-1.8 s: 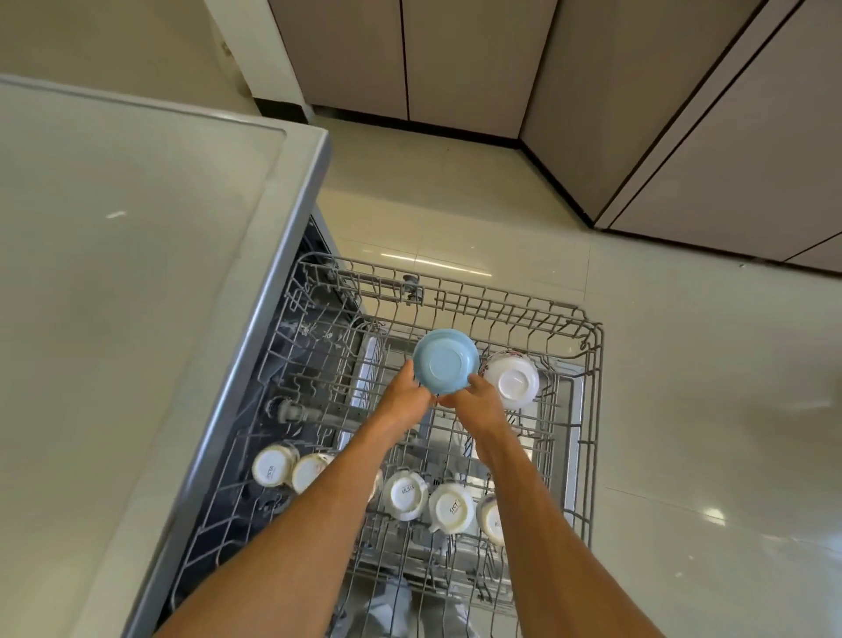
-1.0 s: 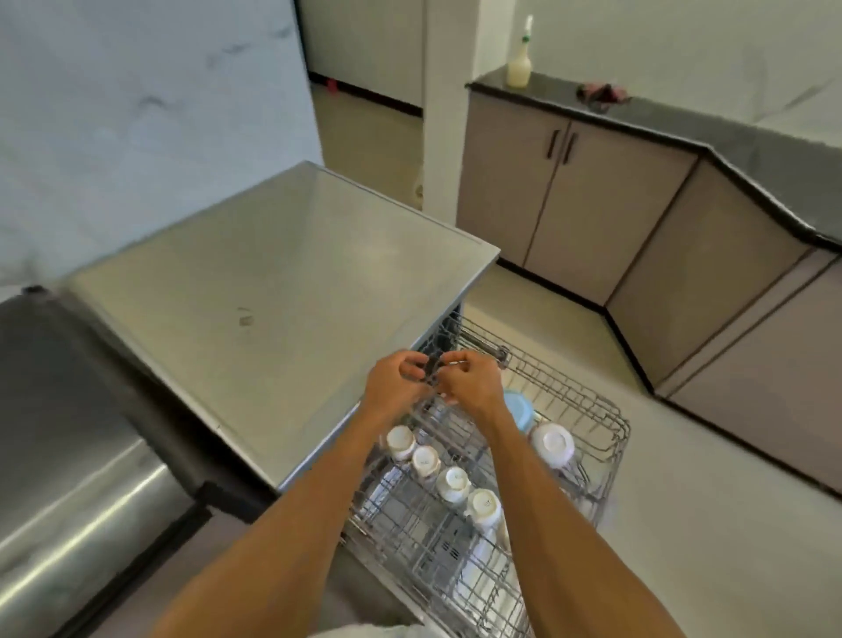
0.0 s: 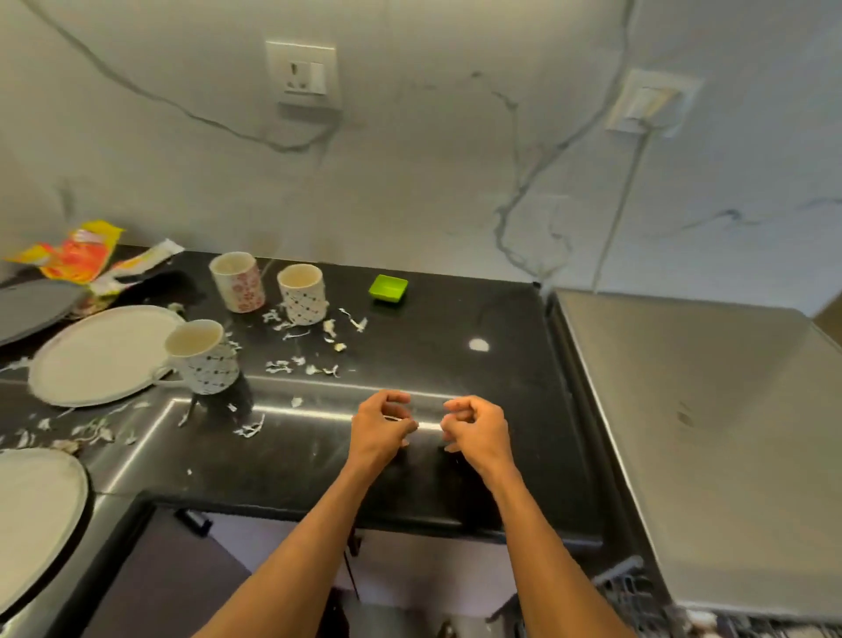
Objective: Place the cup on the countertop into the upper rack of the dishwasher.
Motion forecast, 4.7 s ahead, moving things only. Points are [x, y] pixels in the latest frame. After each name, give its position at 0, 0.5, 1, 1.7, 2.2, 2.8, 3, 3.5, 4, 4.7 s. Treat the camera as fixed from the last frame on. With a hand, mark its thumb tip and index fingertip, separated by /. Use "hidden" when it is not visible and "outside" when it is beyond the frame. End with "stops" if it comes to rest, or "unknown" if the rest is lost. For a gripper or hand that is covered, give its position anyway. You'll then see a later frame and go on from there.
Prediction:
small green square dish: [388, 288] [388, 288] [388, 288] [386, 288] [414, 312] [502, 378] [550, 416] [715, 531] outside outside
left hand: [416, 426]/[410, 405] [391, 351]/[385, 331] [377, 311]/[361, 284] [378, 312]/[364, 283] [403, 331]/[391, 296] [492, 406]/[489, 358] [538, 446]/[538, 396] [702, 557]/[710, 502] outside outside
right hand: [450, 427]/[447, 412] [435, 347]/[432, 335] [409, 314]/[415, 296] [393, 313]/[400, 281] [421, 333]/[440, 300] [515, 410]/[526, 365] [562, 454]/[575, 405] [723, 583]/[746, 532] outside outside

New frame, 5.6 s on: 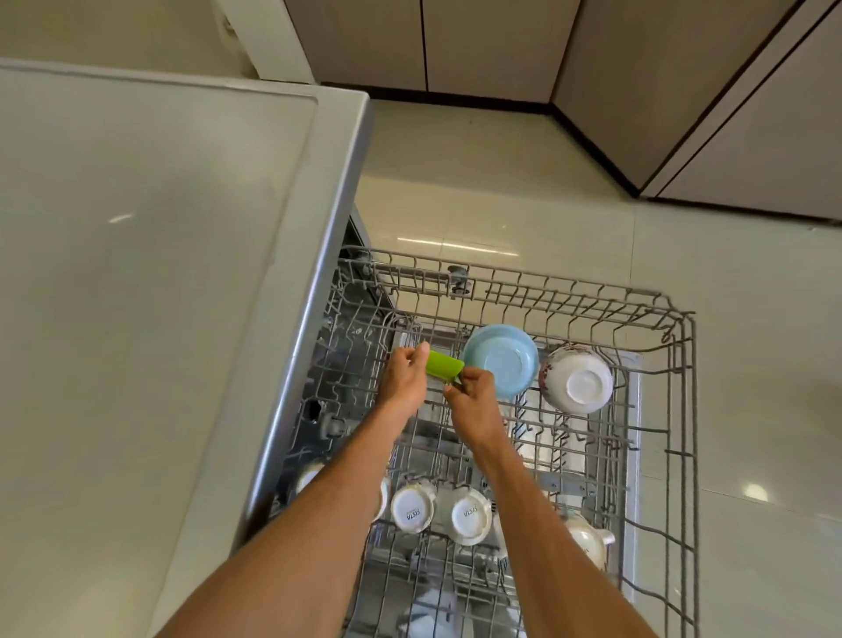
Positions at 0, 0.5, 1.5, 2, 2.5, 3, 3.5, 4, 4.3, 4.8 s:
left hand: [423, 341]/[422, 353] [426, 342]/[416, 343] [414, 415]/[415, 394] outside unknown
right hand: [449, 393]/[459, 376] [439, 399]/[441, 359] [439, 451]/[430, 413] outside unknown

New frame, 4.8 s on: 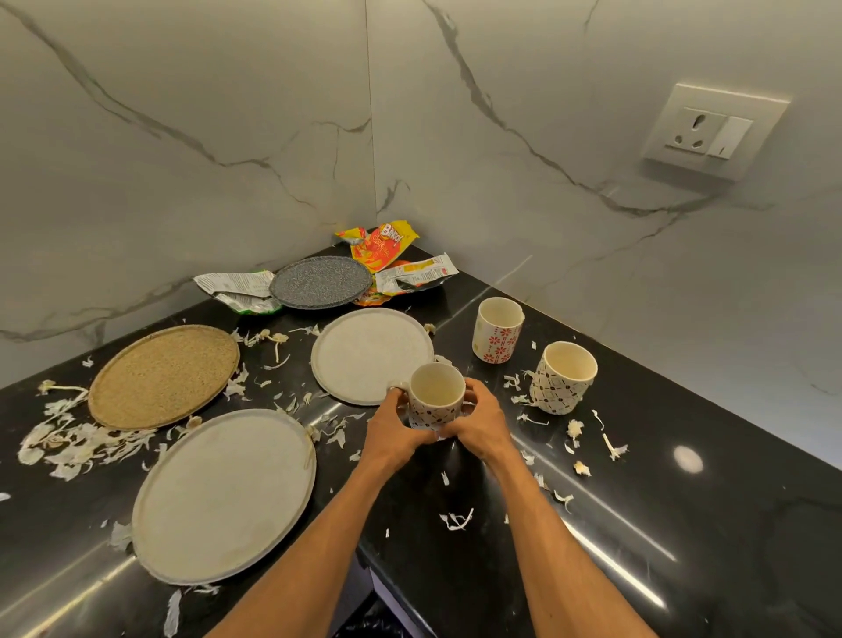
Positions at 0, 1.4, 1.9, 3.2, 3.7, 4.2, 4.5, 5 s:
white lattice-patterned mug: [435, 395] [528, 529] outside hidden hidden outside outside outside
left hand: [443, 431]/[412, 388] [546, 598]/[518, 505] outside unknown
right hand: [440, 435]/[454, 384] [509, 582]/[556, 509] outside unknown

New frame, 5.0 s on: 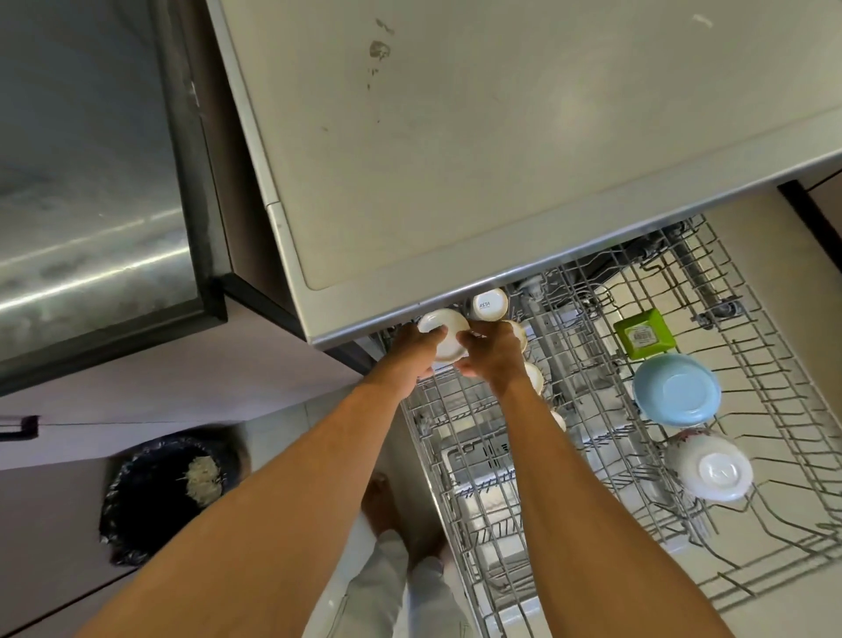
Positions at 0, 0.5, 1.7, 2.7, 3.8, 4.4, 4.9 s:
left hand: [443, 323]/[424, 326] [425, 342]/[414, 322] [137, 429]/[120, 410] outside outside outside outside
right hand: [458, 338]/[460, 330] [451, 335]/[459, 332] [177, 414]/[152, 409] outside outside outside outside

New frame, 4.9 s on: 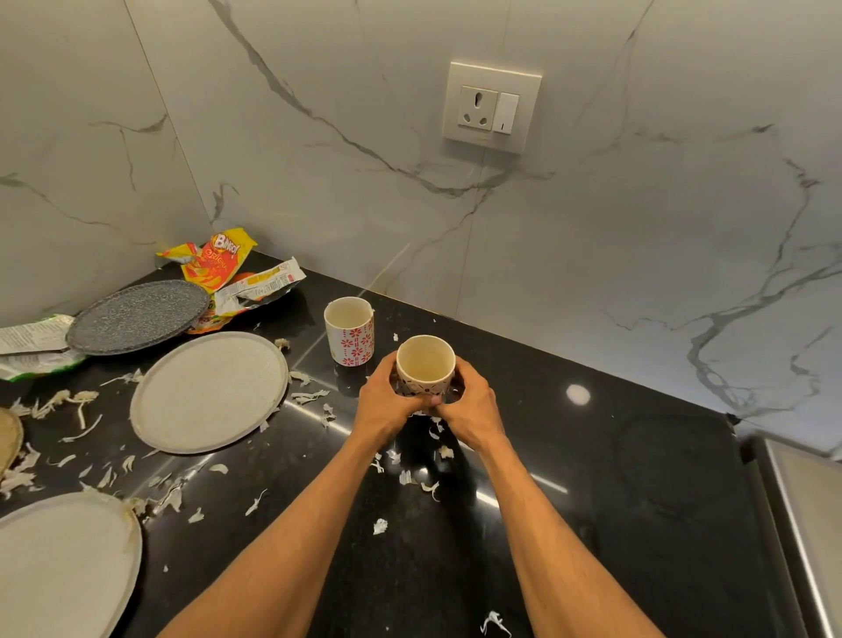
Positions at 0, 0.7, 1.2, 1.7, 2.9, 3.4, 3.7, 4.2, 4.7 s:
white lattice-patterned mug: [425, 368] [474, 489] outside outside outside outside outside outside outside
left hand: [439, 400]/[407, 353] [502, 562]/[458, 485] outside outside outside outside outside outside outside
right hand: [423, 403]/[441, 356] [481, 559]/[497, 484] outside outside outside outside outside outside outside

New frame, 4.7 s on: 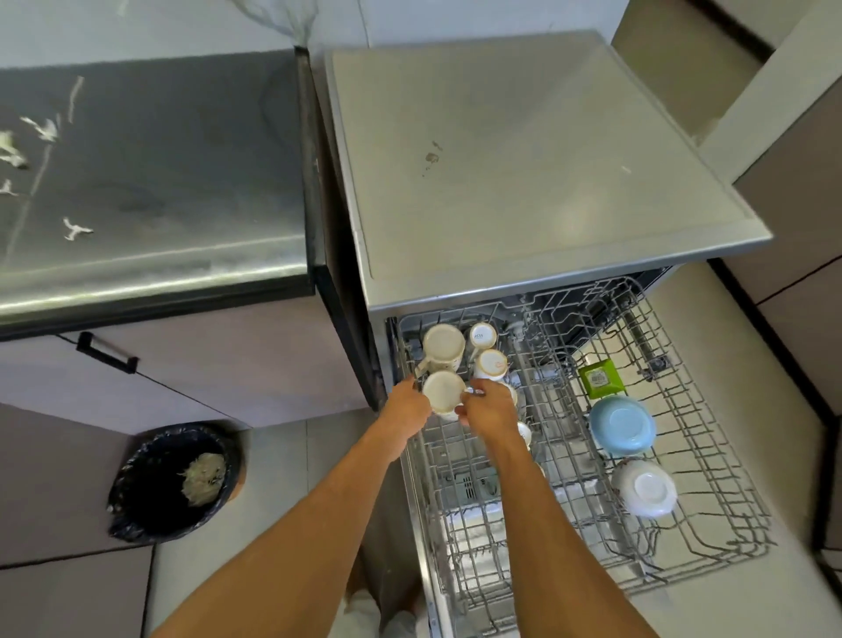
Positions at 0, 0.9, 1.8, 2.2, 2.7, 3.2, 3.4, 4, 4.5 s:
left hand: [422, 404]/[429, 388] [132, 362]/[117, 336] outside outside outside outside outside outside outside
right hand: [460, 398]/[461, 385] [169, 344]/[173, 335] outside outside outside outside outside outside outside

